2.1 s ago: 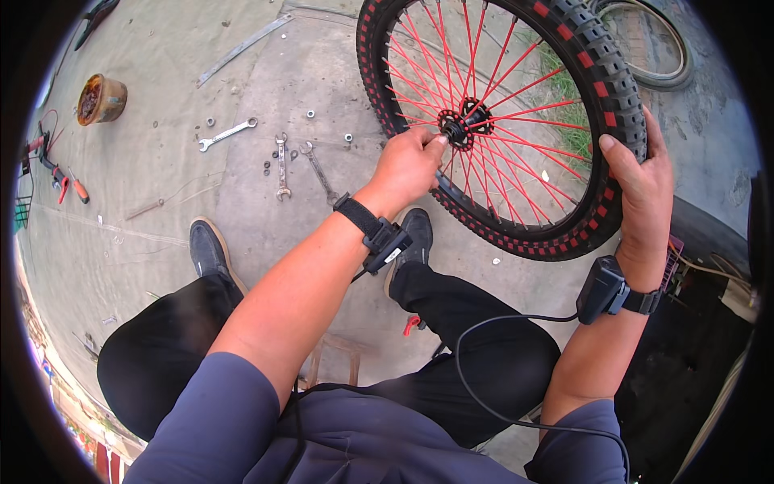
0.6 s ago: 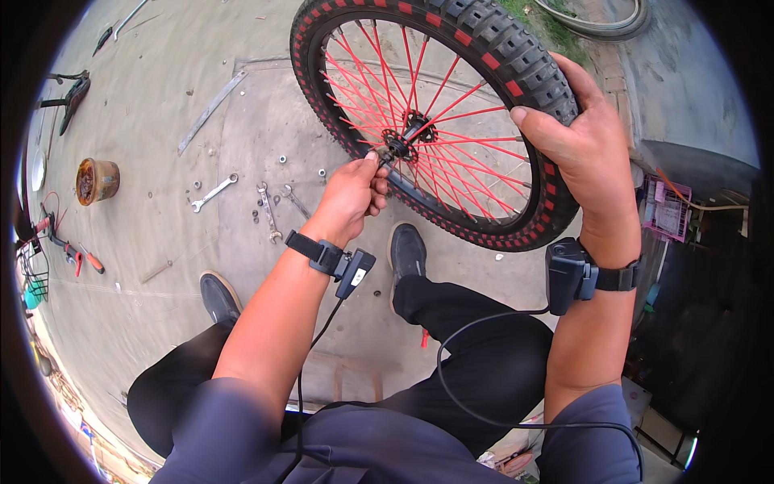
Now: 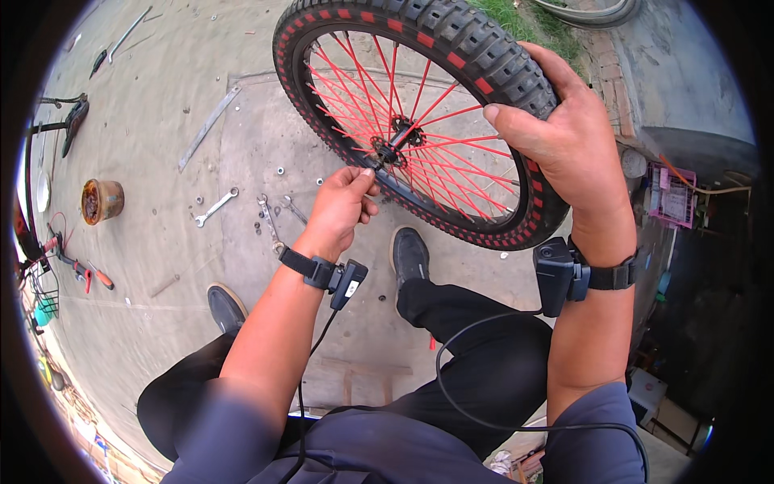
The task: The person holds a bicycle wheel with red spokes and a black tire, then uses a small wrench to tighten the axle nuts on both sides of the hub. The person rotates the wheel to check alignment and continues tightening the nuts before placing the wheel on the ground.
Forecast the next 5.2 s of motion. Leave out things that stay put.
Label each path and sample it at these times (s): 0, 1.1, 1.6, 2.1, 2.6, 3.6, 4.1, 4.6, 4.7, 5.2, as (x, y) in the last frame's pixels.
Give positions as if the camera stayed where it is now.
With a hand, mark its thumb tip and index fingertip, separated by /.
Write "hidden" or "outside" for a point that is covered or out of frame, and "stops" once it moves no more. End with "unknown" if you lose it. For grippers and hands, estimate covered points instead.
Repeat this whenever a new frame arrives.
bicycle wheel with red spokes and black tire: (414, 131) (407, 129) (400, 129) (392, 126) (392, 127) (376, 152) (321, 285) (332, 259) (332, 253) (399, 239)
small silver axle nut: (373, 172) (379, 168) (384, 164) (388, 162) (382, 167) (113, 251) hidden hidden hidden hidden
left hand: (370, 170)/(374, 178) (380, 164)/(380, 175) (383, 161)/(384, 172) (384, 158)/(390, 172) (373, 164)/(384, 179) (109, 274)/(112, 252) (317, 404)/(255, 309) (376, 413)/(337, 337) (387, 412)/(348, 337) (450, 408)/(427, 352)
right hand: (492, 113)/(503, 57) (491, 112)/(505, 59) (497, 104)/(511, 55) (509, 107)/(515, 50) (512, 114)/(520, 55) (520, 169)/(494, 55) (526, 263)/(456, 200) (542, 207)/(463, 159) (547, 199)/(477, 106) (486, 212)/(469, 197)

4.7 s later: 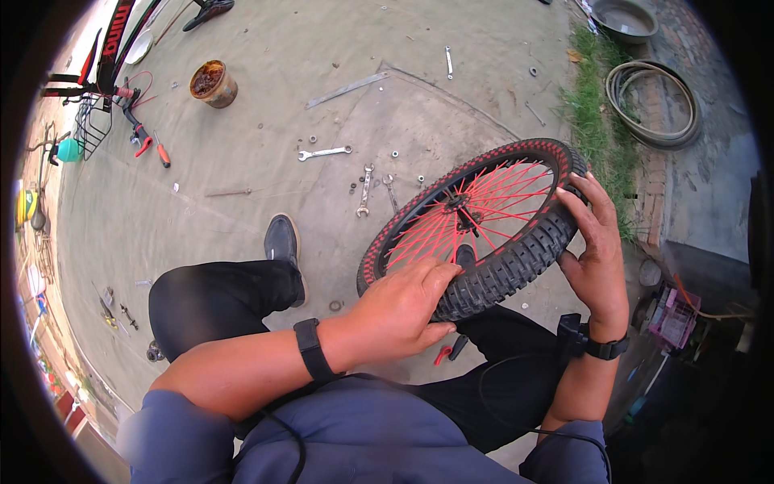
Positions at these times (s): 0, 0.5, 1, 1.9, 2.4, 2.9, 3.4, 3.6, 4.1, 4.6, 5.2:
bicycle wheel with red spokes and black tire: (469, 223) (480, 237) (481, 243) (485, 227) (516, 231) (570, 252) (574, 257) (572, 256) (569, 244) (568, 265) (572, 259)
left hand: (447, 329)/(455, 269) (476, 346)/(484, 299) (480, 348)/(489, 304) (494, 334)/(494, 278) (475, 280)/(463, 235) (385, 142)/(376, 127) (373, 131)/(357, 117) (397, 154)/(378, 139) (418, 287)/(415, 280) (411, 304)/(405, 298) (404, 303)/(400, 302)
right hand: (569, 245)/(561, 192) (530, 246)/(521, 235) (537, 246)/(524, 235) (581, 227)/(550, 217) (616, 218)/(587, 210) (661, 245)/(641, 236) (660, 251)/(641, 242) (658, 248)/(640, 239) (651, 247)/(631, 234) (644, 287)/(627, 273) (643, 283)/(626, 268)

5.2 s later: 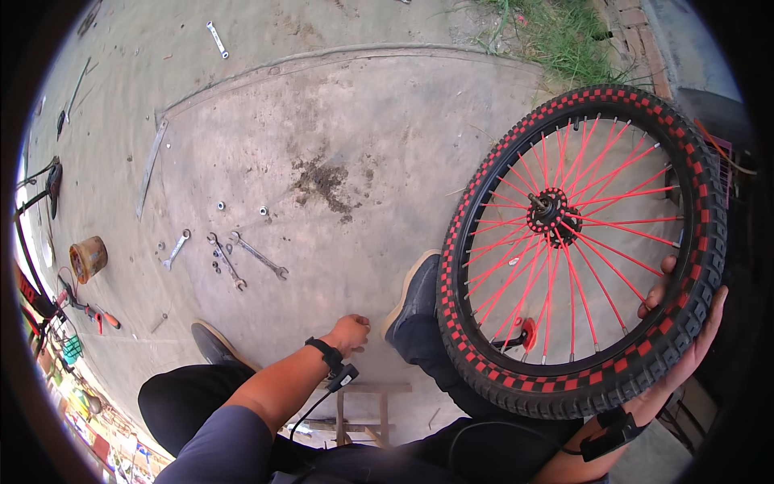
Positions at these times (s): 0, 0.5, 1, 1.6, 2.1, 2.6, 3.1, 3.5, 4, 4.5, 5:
bicycle wheel with red spokes and black tire: (574, 240) (573, 237) (571, 234) (569, 230) (574, 233) (572, 236) (572, 239) (572, 248) (562, 294) outside (553, 386)
left hand: (371, 328)/(370, 324) (379, 328)/(376, 320) (380, 334)/(385, 329) (379, 326)/(382, 328) (373, 323)/(373, 321) (361, 304)/(355, 302) (335, 287)/(326, 286) (336, 293)/(329, 288) (275, 280)/(272, 271) unknown
right hand: (719, 293)/(687, 250) (718, 289)/(686, 246) (713, 291)/(683, 249) (710, 291)/(681, 249) (712, 285)/(681, 248) (710, 282)/(676, 248) (707, 294)/(674, 259) (701, 295)/(667, 264) (713, 274)/(676, 242) unknown

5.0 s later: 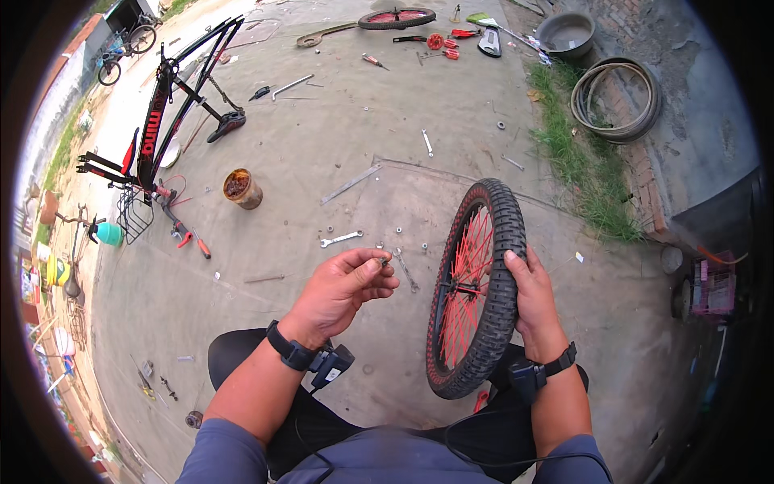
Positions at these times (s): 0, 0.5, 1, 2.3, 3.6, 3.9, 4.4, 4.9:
bicycle wheel with red spokes and black tire: (474, 288) (478, 287) (472, 299) (471, 309) (471, 309) (478, 306) stops
small black axle nut: (383, 261) (432, 282) hidden (464, 314) (434, 273) (420, 270) stops
left hand: (370, 262)/(384, 259) (424, 280)/(430, 277) (494, 320)/(488, 302) (459, 325)/(468, 304) (424, 275)/(436, 263) (401, 271)/(423, 251) (404, 275)/(426, 254) (411, 272)/(414, 264)
right hand: (507, 258)/(503, 247) (510, 261)/(507, 246) (508, 280)/(513, 253) (540, 282)/(528, 279) (534, 278)/(521, 279) stops

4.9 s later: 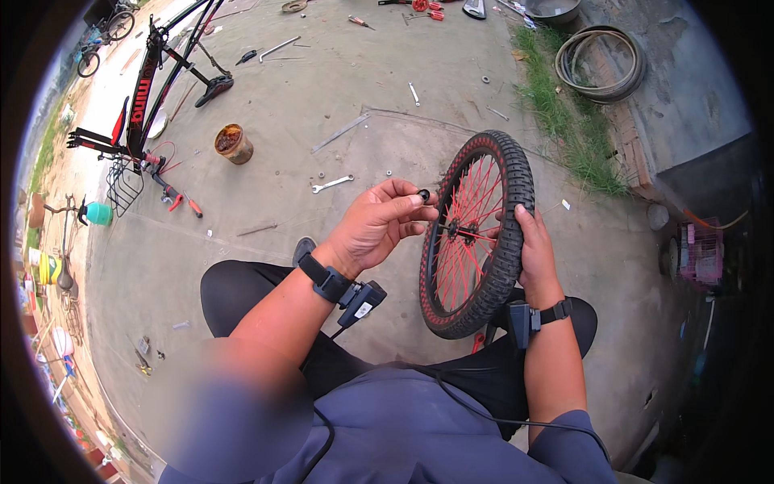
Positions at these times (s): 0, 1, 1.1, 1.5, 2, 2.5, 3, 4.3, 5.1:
bicycle wheel with red spokes and black tire: (475, 235) (484, 217) (484, 217) (484, 214) (482, 214) (485, 214) (477, 232) (475, 245) (474, 245)
small black axle nut: (424, 195) (436, 232) (436, 232) (438, 231) (439, 231) (435, 234) (434, 237) stops
left hand: (415, 196)/(417, 189) (433, 226)/(428, 237) (433, 226)/(428, 237) (437, 225)/(432, 236) (438, 224)/(434, 234) (432, 226)/(431, 233) (430, 230)/(430, 236) (428, 231)/(429, 237) (426, 236)/(429, 236)
right hand: (523, 206)/(512, 206) (516, 220)/(507, 210) (516, 219)/(507, 210) (515, 220)/(506, 212) (514, 221)/(506, 211) (512, 220)/(504, 211) (534, 216)/(508, 211) (482, 244)/(479, 246) (480, 242)/(478, 244)

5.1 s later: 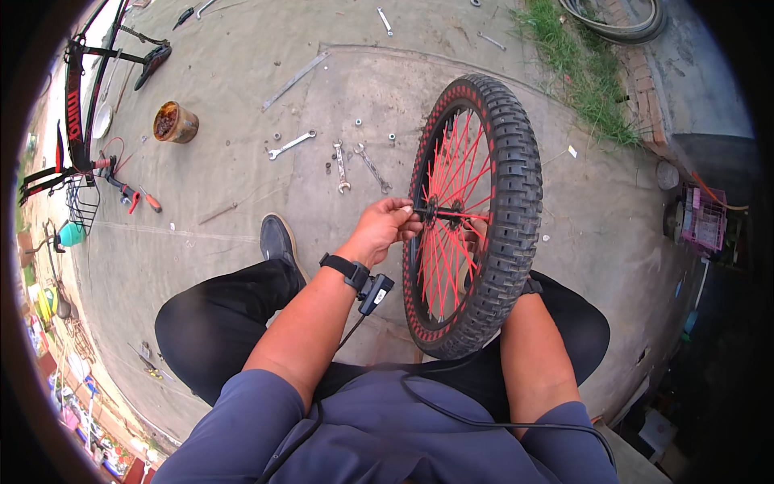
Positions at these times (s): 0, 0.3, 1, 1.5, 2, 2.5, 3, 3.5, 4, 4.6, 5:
left hand: (408, 207)/(411, 205) (409, 209)/(411, 201) (407, 209)/(411, 199) (409, 207)/(410, 205) (413, 206)/(413, 200) (425, 212)/(425, 204) (424, 214)/(424, 206) (423, 207)/(425, 216) (420, 201)/(421, 223) (422, 206)/(422, 213) (421, 216)/(422, 211)

